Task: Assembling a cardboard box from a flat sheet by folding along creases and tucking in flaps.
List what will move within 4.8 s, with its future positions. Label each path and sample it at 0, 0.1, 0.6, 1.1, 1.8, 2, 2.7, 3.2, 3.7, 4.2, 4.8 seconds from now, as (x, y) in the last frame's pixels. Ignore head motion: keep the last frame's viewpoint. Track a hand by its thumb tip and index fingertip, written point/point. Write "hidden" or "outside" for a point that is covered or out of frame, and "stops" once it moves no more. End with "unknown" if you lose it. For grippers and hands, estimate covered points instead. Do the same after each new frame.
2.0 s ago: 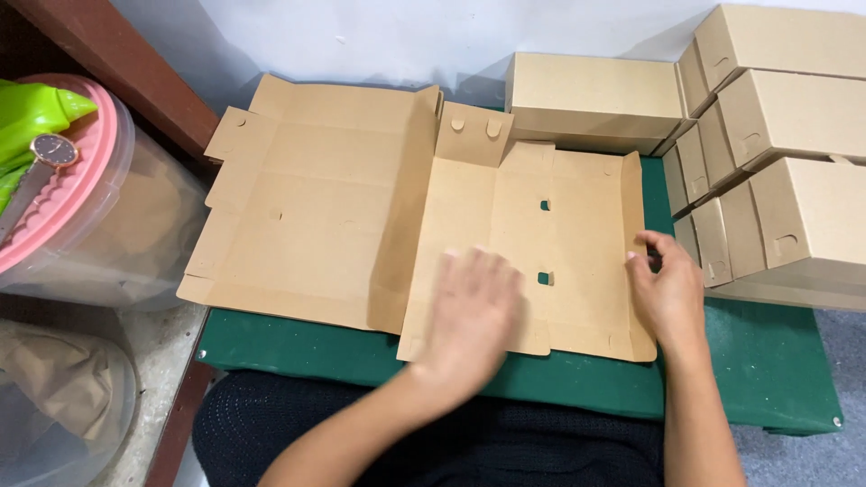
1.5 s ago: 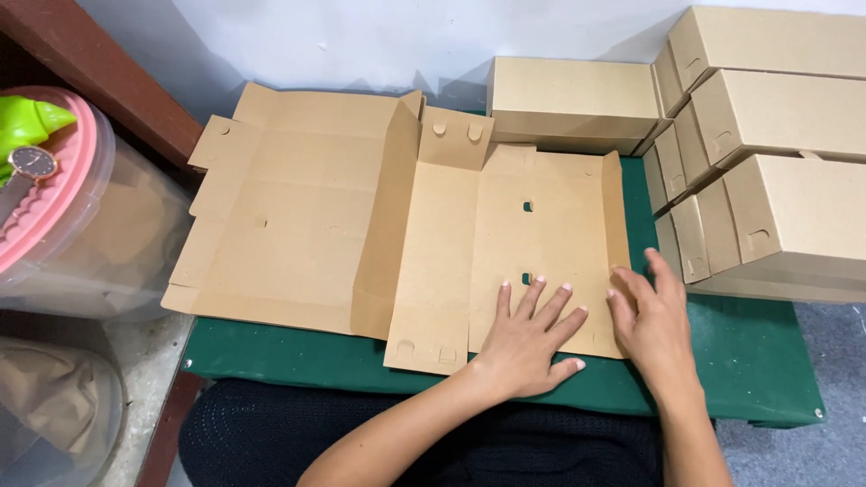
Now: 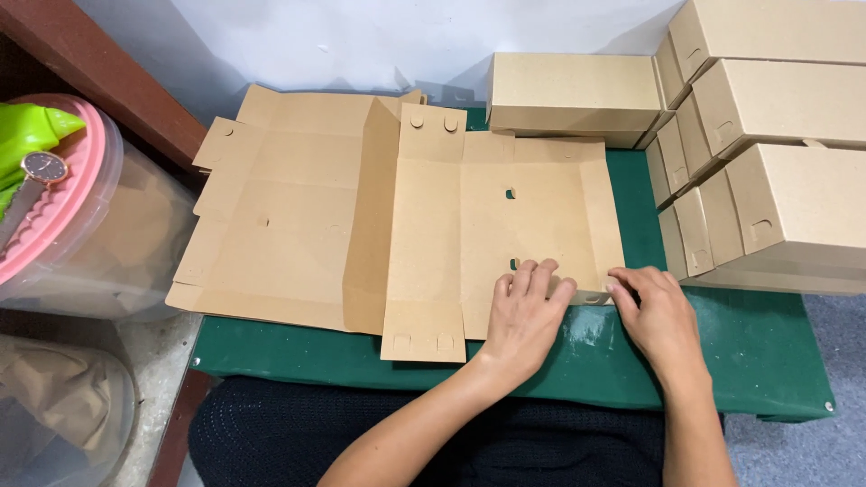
left hand: (551, 294)/(563, 287) (560, 288)/(567, 288) (567, 312)/(576, 299) (589, 316)/(587, 291) (573, 322)/(571, 308) (534, 303)/(541, 299) (512, 304)/(524, 284) (518, 300)/(524, 282) (517, 292)/(520, 291) (525, 356)/(522, 287) (492, 275)/(499, 274)
right hand: (612, 288)/(611, 276) (612, 287)/(614, 270) (606, 324)/(595, 296) (616, 331)/(613, 302) (596, 312)/(595, 295) (595, 302)/(598, 298) (539, 297)/(590, 295) (583, 304)/(589, 296) (592, 300)/(590, 299) (551, 305)/(587, 297) (550, 314)/(571, 301)

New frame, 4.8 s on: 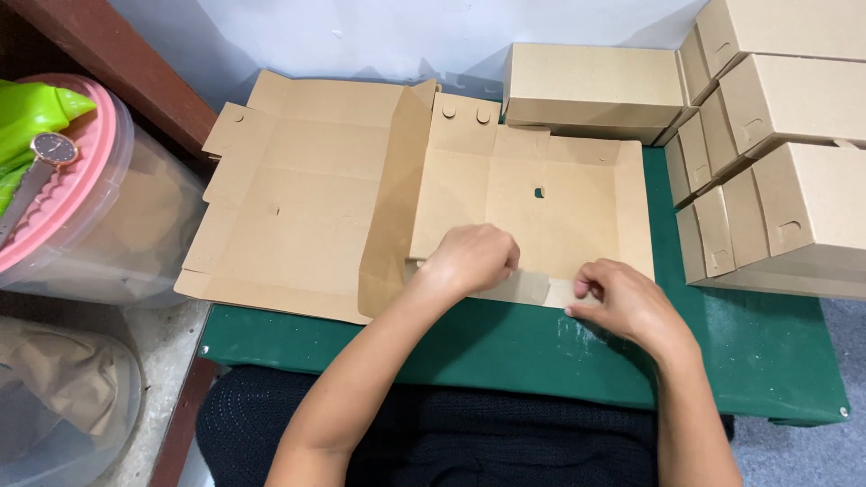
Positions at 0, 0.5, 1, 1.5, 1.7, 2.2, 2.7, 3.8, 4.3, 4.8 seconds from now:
left hand: (502, 272)/(509, 270) (500, 261)/(500, 260) (483, 261)/(486, 248) (486, 267)/(486, 264) (486, 268)/(488, 265) (488, 271)/(490, 265) (507, 277)/(511, 270) (428, 273)/(445, 263) (417, 315)/(424, 264) (376, 270)/(384, 264)
right hand: (560, 312)/(581, 300) (533, 300)/(556, 292) (515, 300)/(527, 292) (495, 300)/(510, 294) (531, 304)/(550, 300) (479, 295)/(500, 292) (512, 304)/(528, 302) (465, 295)/(476, 262) (431, 296)/(464, 264) (436, 296)/(465, 267)

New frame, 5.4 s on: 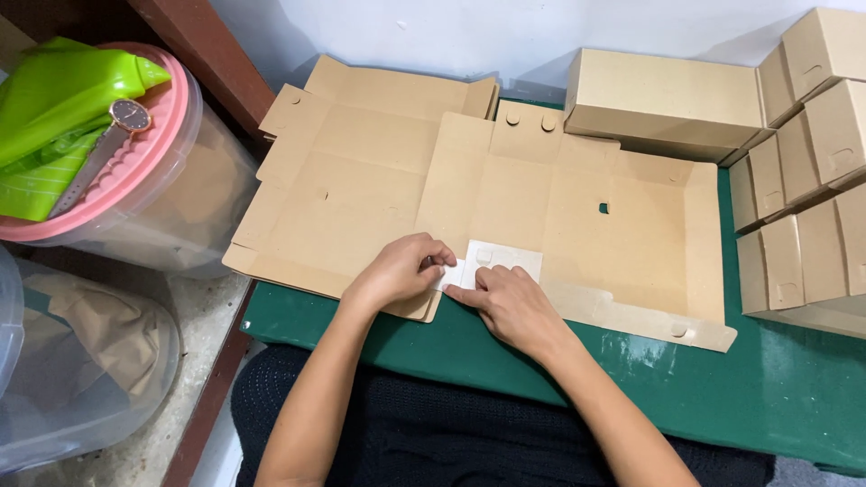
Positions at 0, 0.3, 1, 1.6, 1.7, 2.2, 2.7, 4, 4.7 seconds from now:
left hand: (440, 270)/(447, 267) (458, 260)/(453, 261) (466, 251)/(455, 259) (468, 268)/(452, 267) (470, 272)/(452, 267) (470, 272)/(457, 266) (529, 296)/(493, 273) (558, 324)/(571, 300) (496, 316)/(486, 282)
right hand: (474, 298)/(452, 293) (454, 297)/(437, 292) (451, 294)/(442, 296) (487, 305)/(461, 297) (481, 306)/(458, 297) (538, 339)/(532, 325) (544, 305)/(546, 299) (570, 325)/(575, 311) (567, 323)/(568, 307)

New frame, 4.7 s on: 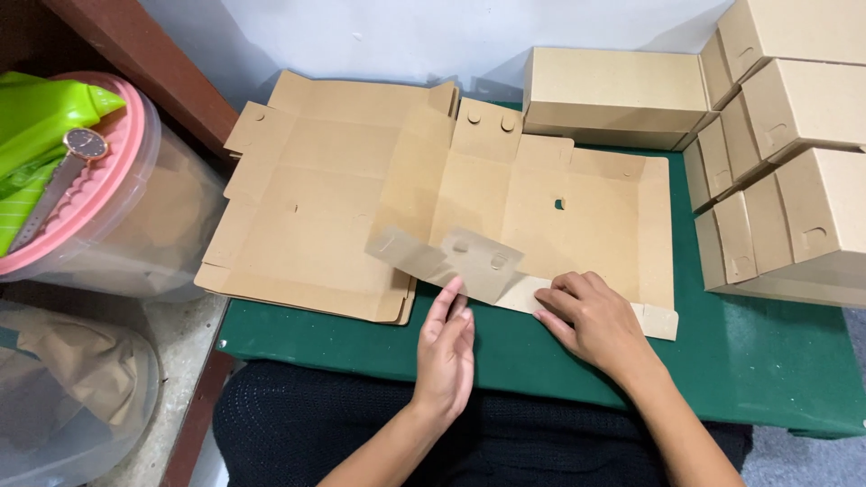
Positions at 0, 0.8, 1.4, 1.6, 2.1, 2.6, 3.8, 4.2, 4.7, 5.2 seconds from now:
flat die-cut cardboard box blank: (522, 229) (486, 204) (522, 172) (518, 188) (523, 186) (531, 191) (498, 189) stops
left hand: (467, 312)/(457, 279) (413, 277)/(398, 241) (426, 97)/(465, 65) (458, 86)/(501, 76) (529, 102)/(569, 98) (534, 143)/(568, 133) (507, 231)/(512, 228) (572, 272)/(581, 250) (567, 284)/(593, 235) (569, 284)/(584, 257)
right hand: (539, 312)/(538, 297) (586, 202)/(611, 159) (586, 271)/(565, 266) (516, 300)/(511, 293) (441, 291)/(447, 267) (453, 278)/(456, 268) (606, 305)/(610, 279) (606, 302)/(605, 280) (613, 256)/(619, 229) (594, 275)/(593, 265)

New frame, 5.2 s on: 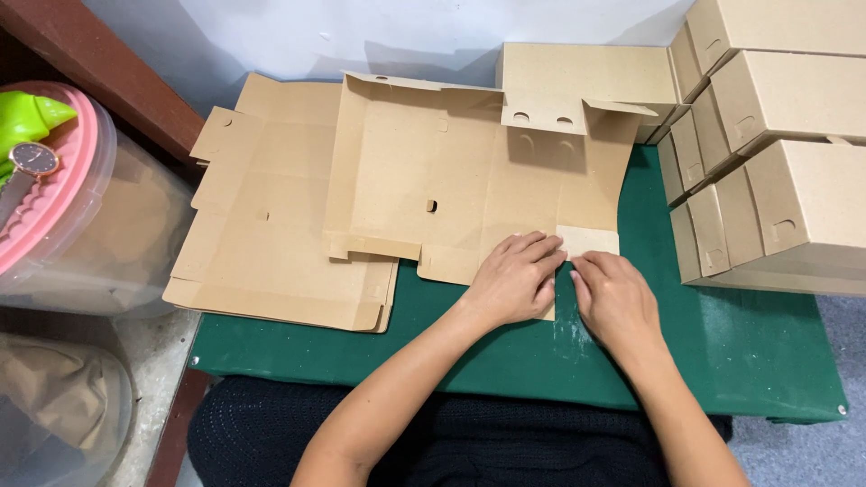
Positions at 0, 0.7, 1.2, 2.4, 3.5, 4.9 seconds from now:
left hand: (550, 284)/(564, 256) (546, 284)/(565, 247) (544, 279)/(563, 234) (539, 275)/(564, 232) (535, 274)/(558, 231) (509, 324)/(510, 288)
right hand: (575, 274)/(574, 263) (569, 276)/(569, 262) (552, 278)/(554, 263) (565, 279)/(570, 257) (595, 284)/(600, 263) (582, 296)/(578, 286)

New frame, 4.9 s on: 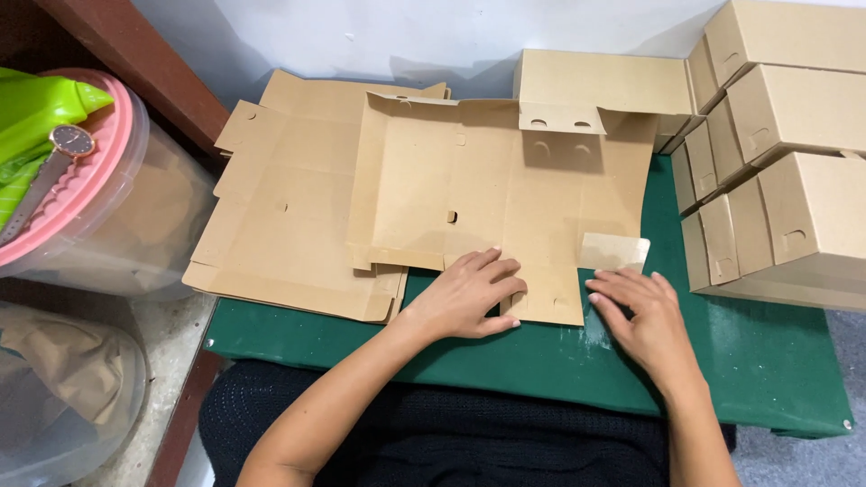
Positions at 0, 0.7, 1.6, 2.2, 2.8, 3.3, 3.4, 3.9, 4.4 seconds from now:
left hand: (519, 322)/(521, 287) (515, 230)/(510, 227) (522, 241)/(533, 222) stops
right hand: (592, 299)/(589, 289) (572, 254)/(581, 248) (553, 261)/(569, 231) (509, 257)/(547, 217) (576, 272)/(610, 237) (515, 261)/(551, 228) (510, 260)/(544, 226) (568, 268)/(604, 233) (510, 258)/(542, 224)

